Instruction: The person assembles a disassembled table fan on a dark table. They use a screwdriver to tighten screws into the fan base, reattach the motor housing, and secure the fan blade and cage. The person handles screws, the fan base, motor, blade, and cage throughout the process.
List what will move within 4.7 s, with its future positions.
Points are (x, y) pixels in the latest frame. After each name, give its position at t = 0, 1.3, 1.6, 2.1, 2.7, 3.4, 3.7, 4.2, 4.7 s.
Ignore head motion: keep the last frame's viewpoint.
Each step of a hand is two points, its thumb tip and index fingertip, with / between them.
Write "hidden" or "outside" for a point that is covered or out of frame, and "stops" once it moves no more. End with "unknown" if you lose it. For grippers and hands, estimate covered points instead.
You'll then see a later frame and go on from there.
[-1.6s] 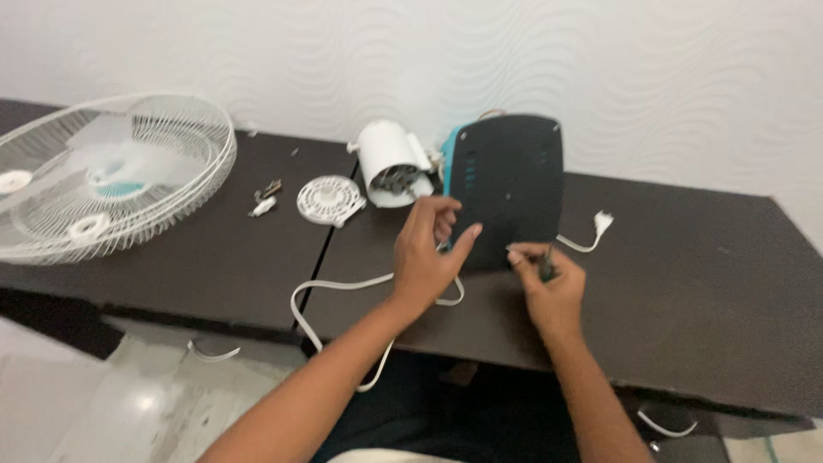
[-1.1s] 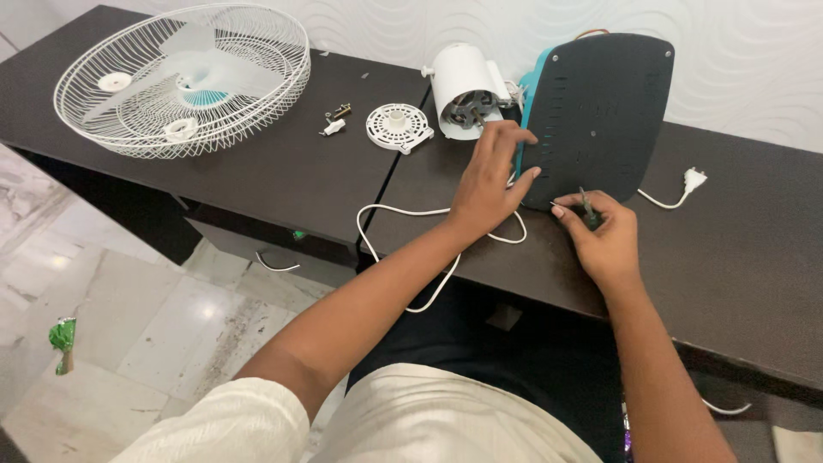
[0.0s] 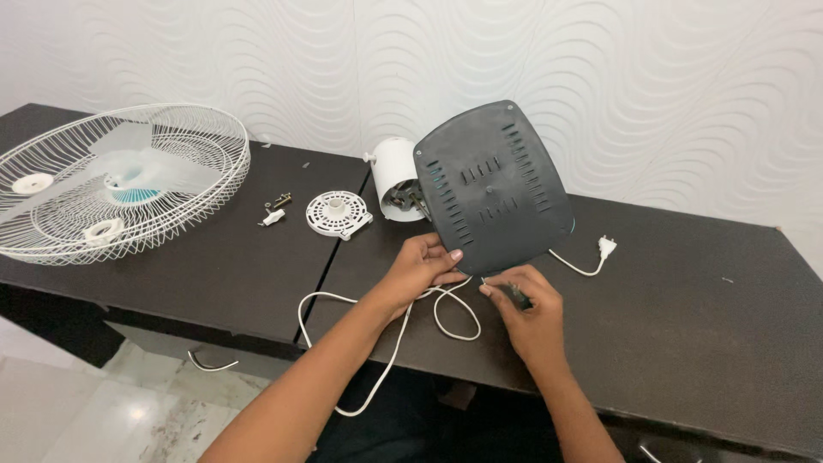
teal fan base with black bottom plate: (492, 188) (514, 206) (517, 210) (520, 215) (544, 211) (548, 204) stops
green-handled screwdriver: (517, 296) (501, 293) (501, 292) (497, 292) (549, 292) (559, 292) (556, 291) (582, 289) (586, 308)
small silver screw: (484, 280) (475, 282) (476, 282) (473, 280) (523, 285) (536, 281) stops
left hand: (460, 252)/(466, 246) (469, 265)/(467, 257) (470, 266)/(466, 258) (473, 268)/(464, 254) (517, 276)/(503, 284) (527, 274)/(512, 282) stops
right hand: (485, 288)/(489, 281) (476, 286)/(480, 277) (477, 285)/(482, 278) (476, 286)/(484, 283) (524, 290)/(531, 285) (537, 289)/(546, 277) (536, 285)/(542, 278) (576, 296)/(577, 284) (578, 303)/(574, 296)

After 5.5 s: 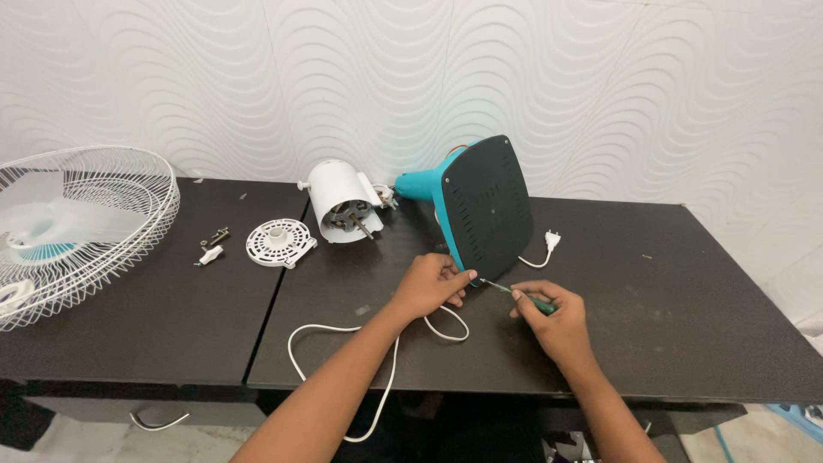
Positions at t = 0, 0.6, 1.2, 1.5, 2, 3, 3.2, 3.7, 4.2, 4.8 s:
green-handled screwdriver: (527, 300) (527, 300) (517, 291) (513, 287) (512, 287) (517, 283) (519, 283) (521, 289) stops
right hand: (516, 295)/(513, 288) (517, 296)/(513, 288) (512, 295)/(509, 286) (512, 290)/(509, 283) (509, 286)/(509, 282) (524, 294)/(529, 276) (523, 290)/(538, 280) (530, 297)/(536, 285) (524, 300)/(522, 270) (522, 296)/(540, 287)

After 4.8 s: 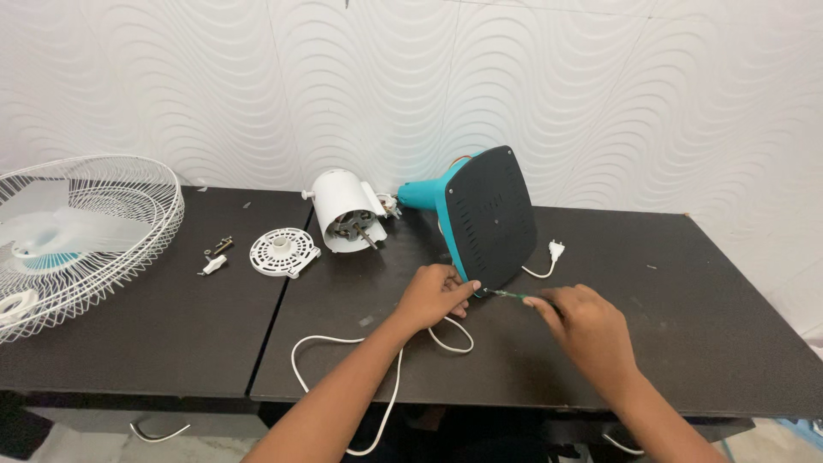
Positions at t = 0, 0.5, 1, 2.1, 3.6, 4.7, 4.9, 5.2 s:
right hand: (529, 304)/(547, 295) (542, 307)/(546, 291) (537, 291)/(541, 275) (549, 319)/(549, 304) (544, 323)/(543, 311) (540, 322)/(540, 315) (541, 319)/(543, 315) (548, 324)/(551, 308)

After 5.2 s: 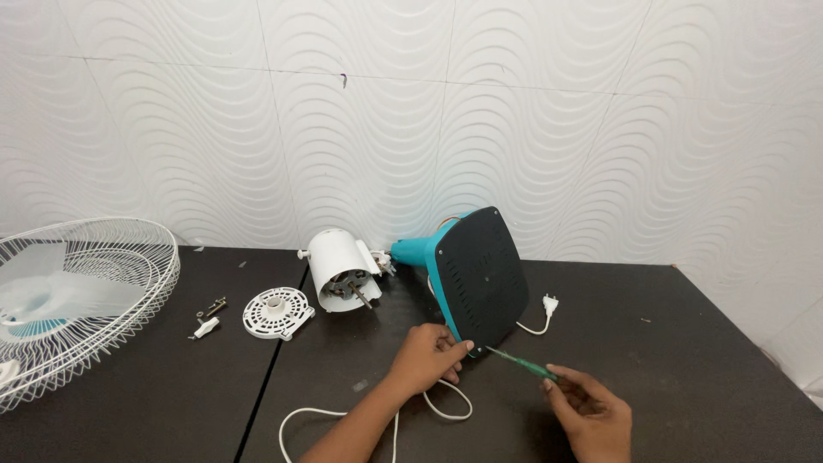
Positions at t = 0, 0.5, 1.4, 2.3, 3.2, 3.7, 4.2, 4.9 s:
green-handled screwdriver: (530, 367) (528, 368) (524, 365) (512, 350) (515, 358) (505, 355) (505, 354) (500, 348)
right hand: (550, 388)/(552, 370) (548, 389)/(546, 370) (550, 388)/(545, 371) (528, 364)/(508, 346) (512, 366)/(522, 352) (499, 358)/(510, 361) (504, 362)/(512, 355) (528, 365)/(506, 344)

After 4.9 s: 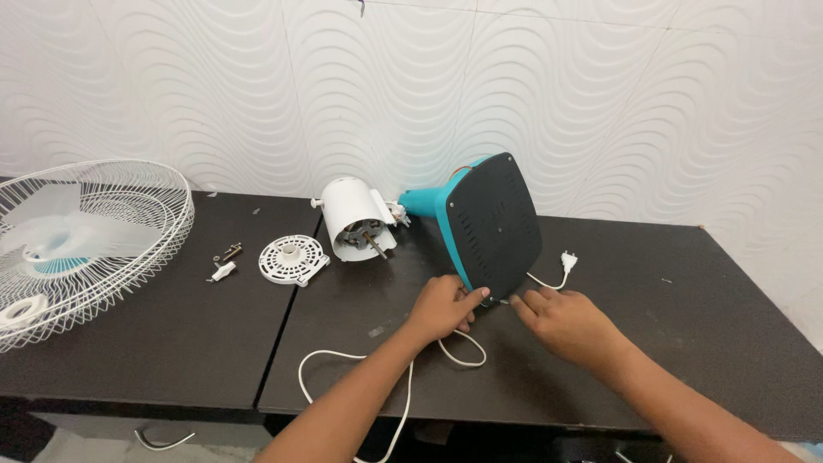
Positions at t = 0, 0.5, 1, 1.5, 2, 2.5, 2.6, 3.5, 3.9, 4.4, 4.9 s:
teal fan base with black bottom plate: (491, 226) (490, 226) (489, 227) (491, 226) (489, 225) (499, 235) stops
green-handled screwdriver: (512, 304) (515, 305) (507, 303) (512, 306) (514, 306) (545, 316) (538, 321) (530, 330) (513, 329) (523, 333) (508, 309)
left hand: (486, 292)/(472, 305) (484, 291)/(469, 308) (485, 291)/(468, 309) (483, 292)/(467, 309) (482, 290)/(468, 307) (486, 297)/(471, 310) (487, 296)/(471, 310) (486, 297)/(468, 311) (487, 300)/(468, 314) (486, 300)/(468, 315) (451, 275)/(444, 272)
right hand: (539, 321)/(518, 299) (513, 304)/(514, 314) (534, 318)/(512, 299) (511, 311)/(510, 307) (512, 303)/(508, 317) (531, 313)/(528, 303) (526, 322)/(525, 309) (519, 333)/(516, 323) (511, 338)/(506, 319) (511, 330)/(507, 320) (496, 311)/(493, 312)

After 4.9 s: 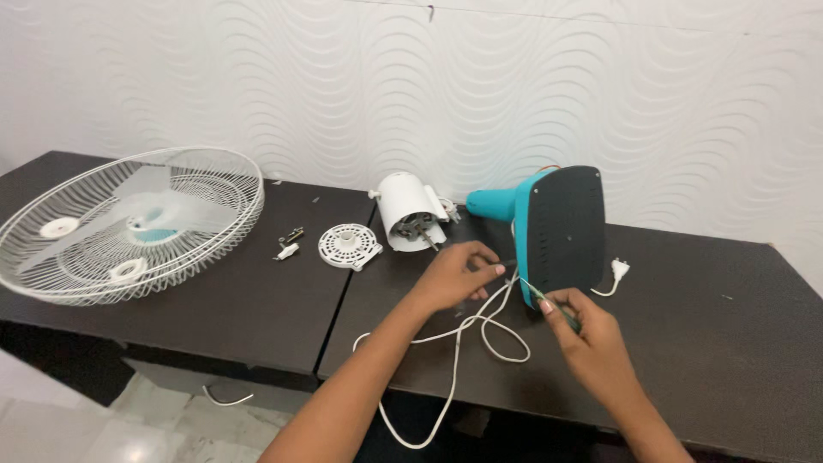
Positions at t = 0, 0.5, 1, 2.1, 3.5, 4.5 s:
teal fan base with black bottom plate: (559, 234) (559, 234) (559, 234) (559, 234) (530, 241) (534, 248)
green-handled screwdriver: (557, 307) (426, 300) (428, 299) (570, 300) (618, 320) (603, 316)
small silver screw: hidden hidden (269, 259) (532, 278) (581, 305) (569, 309)
left hand: (500, 270)/(493, 267) (290, 259)/(285, 242) (274, 263)/(269, 243) (531, 286)/(550, 248) (483, 242)/(476, 225) (483, 246)/(495, 247)
right hand: (545, 308)/(542, 310) (415, 312)/(420, 306) (416, 308)/(418, 302) (541, 286)/(539, 279) (586, 310)/(587, 300) (573, 315)/(572, 309)

